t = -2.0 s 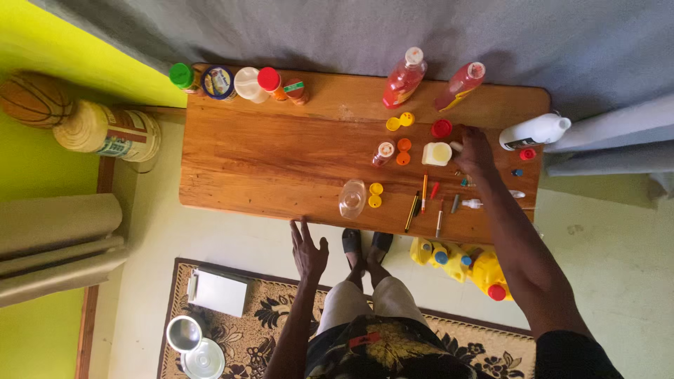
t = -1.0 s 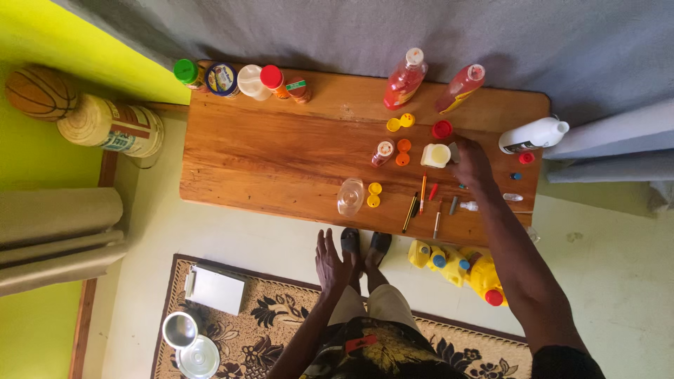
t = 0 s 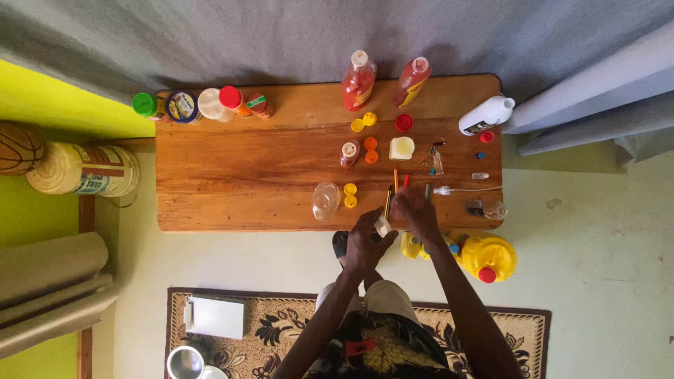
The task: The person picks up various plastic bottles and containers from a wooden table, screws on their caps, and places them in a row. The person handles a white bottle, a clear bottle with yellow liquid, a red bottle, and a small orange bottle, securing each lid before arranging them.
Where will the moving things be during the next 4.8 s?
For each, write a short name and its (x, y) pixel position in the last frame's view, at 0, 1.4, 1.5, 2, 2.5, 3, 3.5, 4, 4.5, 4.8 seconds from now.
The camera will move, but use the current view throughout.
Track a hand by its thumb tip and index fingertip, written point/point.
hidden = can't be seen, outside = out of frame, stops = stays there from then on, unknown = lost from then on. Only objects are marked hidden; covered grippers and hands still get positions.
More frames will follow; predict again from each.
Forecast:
cream plastic jar with dark label: (401, 148) (397, 232) (398, 235) (389, 157) (367, 146) (359, 157) (339, 179) (335, 206) (332, 210) (337, 213)
white jar lid: (382, 225) (377, 220) (377, 220) (363, 147) (343, 139) (329, 152) (325, 167) (321, 183) (317, 197) (311, 201)
left hand: (395, 234)/(382, 205) (383, 230)/(377, 208) (380, 230)/(376, 209) (362, 148)/(371, 146) (342, 139)/(351, 130) (329, 170)/(335, 134) (313, 159)/(317, 164) (318, 173)/(324, 188) (294, 188)/(317, 181) (323, 207)/(328, 192)
right hand: (399, 198)/(397, 197) (392, 248)/(401, 215) (390, 255)/(402, 216) (379, 185)/(394, 144) (359, 177)/(361, 139) (368, 155)/(358, 136) (347, 177)/(350, 160) (334, 222)/(325, 226) (330, 210)/(338, 188) (349, 186)/(325, 204)

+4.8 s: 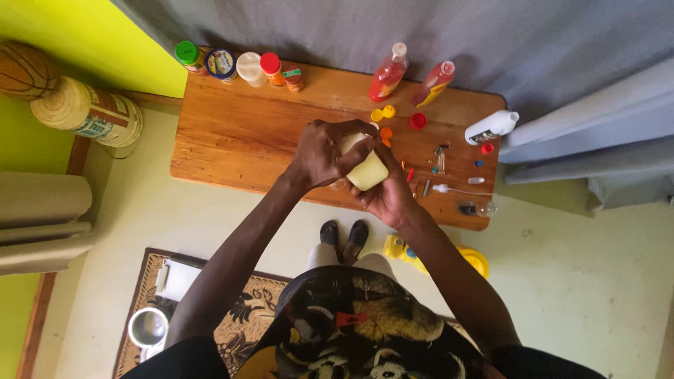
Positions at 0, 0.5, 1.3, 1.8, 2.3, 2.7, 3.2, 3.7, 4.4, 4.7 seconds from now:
cream plastic jar with dark label: (364, 167) (353, 172) (362, 167) (356, 168) (357, 172) (359, 174) (362, 181) (358, 183) (340, 194) (341, 197)
white jar lid: (354, 142) (350, 149) (344, 158) (338, 161) (339, 166) (343, 169) hidden hidden (324, 182) (322, 185)
left hand: (365, 147)/(369, 139) (347, 136)/(348, 158) (341, 134)/(353, 153) (333, 134)/(350, 161) (338, 141)/(341, 168) (341, 156)/(348, 149) (342, 154)/(347, 183) (341, 166)/(358, 159) (336, 186)/(341, 159) (329, 190)/(339, 161)
right hand: (382, 144)/(356, 157) (338, 190)/(354, 167) (351, 190)/(352, 167) (367, 187)/(349, 179) (367, 186)/(350, 187) (364, 189)/(349, 190) (369, 190)/(352, 198) (350, 203)/(343, 203) (359, 167)/(330, 188) (355, 185)/(332, 213)

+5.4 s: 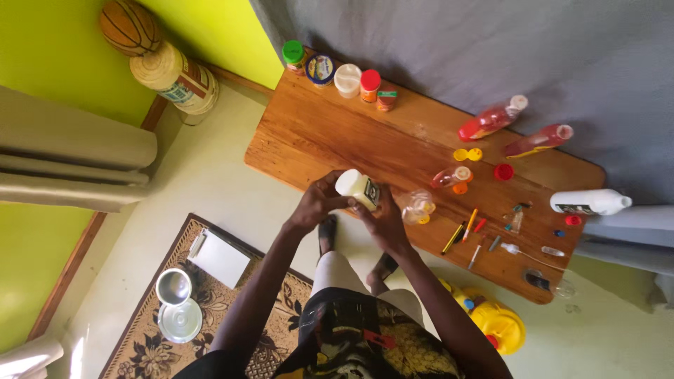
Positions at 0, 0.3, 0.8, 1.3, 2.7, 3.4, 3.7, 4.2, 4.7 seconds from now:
cream plastic jar with dark label: (360, 189) (324, 155) (291, 125) (283, 101) (318, 103) stops
white jar lid: (349, 182) (315, 147) (289, 119) (280, 96) (313, 99) stops
clear bottle with yellow label: (417, 205) (417, 205) (417, 205) (417, 205) (417, 205) (417, 205) (417, 205) (417, 205) (446, 234)
left hand: (355, 200)/(357, 175) (314, 168)/(317, 144) (292, 138)/(293, 113) (285, 116)/(284, 91) (313, 192)/(306, 169) (380, 231)/(364, 208) (402, 264)/(393, 232) (421, 261)/(414, 230) (451, 248)/(438, 223)
right hand: (353, 205)/(366, 185) (318, 170)/(339, 152) (292, 137)/(303, 116) (283, 111)/(291, 95) (311, 200)/(316, 189) (425, 311)/(426, 304) (448, 300)/(450, 295) (452, 267)/(453, 262) (452, 268)/(450, 264)

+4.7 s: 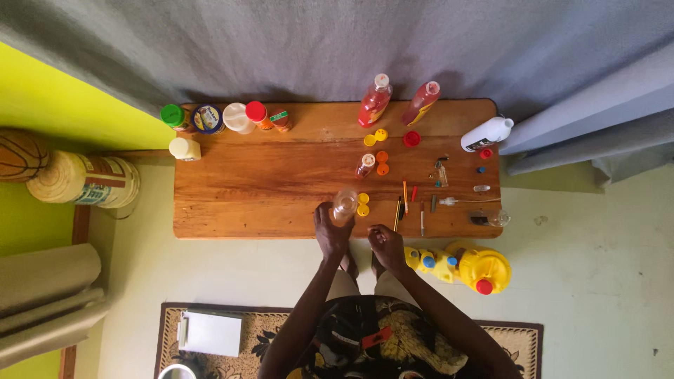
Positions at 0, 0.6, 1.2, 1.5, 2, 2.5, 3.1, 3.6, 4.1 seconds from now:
clear bottle with yellow label: (343, 207) (338, 182) (343, 175) (329, 195) (322, 214) (323, 220) (328, 220) (328, 218) (325, 212)
yellow flip-top cap: (362, 204) (362, 204) (362, 204) (362, 204) (363, 188) (344, 183) (311, 159) (308, 166) (314, 159)
left hand: (353, 218)/(332, 202) (335, 192)/(332, 178) (348, 186)/(337, 166) (335, 206)/(322, 193) (330, 223)/(315, 212) (331, 232)/(318, 219) (330, 240)/(317, 218) (331, 238)/(316, 220) (335, 230)/(310, 213)
right hand: (370, 234)/(369, 230) (369, 193)/(369, 182) (364, 170)/(358, 162) (399, 134)/(400, 135) (360, 202)/(375, 189) (350, 193)/(350, 181) (328, 155)/(318, 155) (319, 165)/(321, 163) (315, 165)/(324, 159)

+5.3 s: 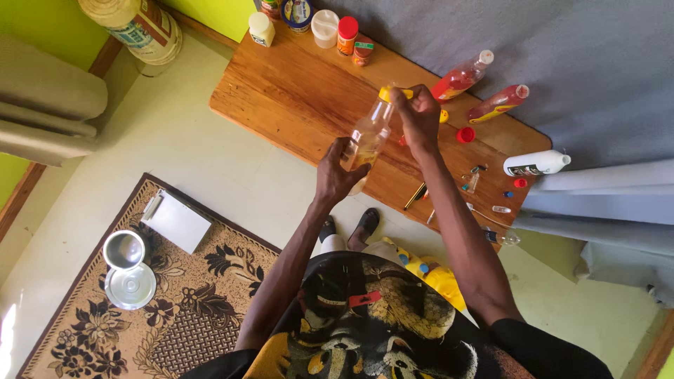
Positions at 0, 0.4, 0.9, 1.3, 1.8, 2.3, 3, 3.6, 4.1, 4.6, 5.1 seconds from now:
clear bottle with yellow label: (365, 147) (363, 150) (365, 150) (364, 161) (365, 156) (371, 151) (369, 148) (366, 145) (366, 142) (354, 156) (360, 149)
yellow flip-top cap: (392, 94) (378, 95) (371, 93) (370, 92) (369, 91) (383, 75) (400, 69) (394, 70) (405, 68) (387, 89) (381, 84)
left hand: (368, 168)/(351, 143) (364, 168)/(348, 146) (363, 168)/(357, 146) (360, 175)/(362, 151) (364, 171)/(358, 147) (358, 168)/(358, 151) (351, 174)/(359, 167) (356, 179)/(347, 167) (356, 177)/(337, 163) (322, 169)/(347, 175) (332, 171)/(368, 180)
right hand: (395, 91)/(398, 90) (388, 101)/(387, 93) (386, 101)/(387, 66) (388, 101)/(380, 70) (378, 94)/(383, 64) (394, 82)/(396, 62) (414, 73)/(396, 68) (410, 75)/(393, 67) (416, 74)/(400, 63) (400, 95)/(388, 74) (376, 91)/(375, 66)

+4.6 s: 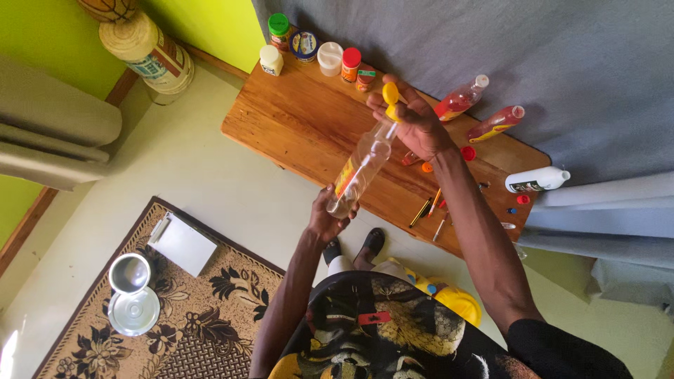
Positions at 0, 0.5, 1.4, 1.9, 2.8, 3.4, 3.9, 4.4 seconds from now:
clear bottle with yellow label: (360, 171) (366, 164) (365, 159) (380, 118) (404, 51) (405, 51) (398, 54) (402, 62)
yellow flip-top cap: (392, 101) (387, 97) (383, 94) (407, 57) (420, 34) (421, 41) (414, 45) (417, 47)
left hand: (329, 182)/(353, 188) (338, 184)/(373, 193) (338, 178)/(360, 185) (369, 157)/(361, 141) (341, 141)/(329, 126) (364, 133)/(359, 102) (384, 143)/(398, 116) (354, 231)/(372, 211)
right hand: (403, 110)/(393, 92) (381, 107)/(380, 85) (385, 96)/(383, 85) (401, 68)/(399, 48) (413, 45)/(413, 29) (415, 50)/(417, 33) (407, 55)/(410, 38) (409, 57)/(412, 39)

